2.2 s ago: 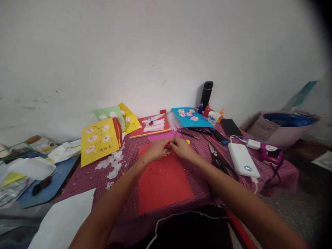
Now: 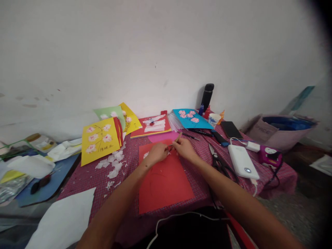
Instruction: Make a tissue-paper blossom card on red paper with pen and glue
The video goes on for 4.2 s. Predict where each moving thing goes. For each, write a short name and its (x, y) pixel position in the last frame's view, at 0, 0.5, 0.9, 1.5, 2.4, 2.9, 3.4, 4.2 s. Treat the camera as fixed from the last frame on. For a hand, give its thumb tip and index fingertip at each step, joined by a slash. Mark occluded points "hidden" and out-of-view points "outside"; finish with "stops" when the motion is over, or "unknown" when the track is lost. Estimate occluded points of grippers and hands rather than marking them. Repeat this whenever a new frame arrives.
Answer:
thin wooden stick: (177, 138) (181, 157) (183, 167) (184, 166) (168, 186) (173, 179) (177, 144) (172, 143)
small white tissue piece: hidden hidden (98, 166) (98, 164) (146, 178) (159, 181) hidden hidden
left hand: (168, 151)/(168, 155) (152, 194)/(157, 199) (92, 172)/(98, 168) (95, 165)/(96, 168) (146, 179)/(146, 180) (159, 183)/(159, 185) (170, 159)/(171, 161) (167, 152)/(168, 155)
right hand: (174, 143)/(174, 147) (181, 156)/(180, 158) (183, 171)/(181, 168) (183, 170)/(182, 167) (162, 188)/(157, 187) (170, 179)/(167, 182) (174, 149)/(175, 154) (171, 149)/(169, 151)

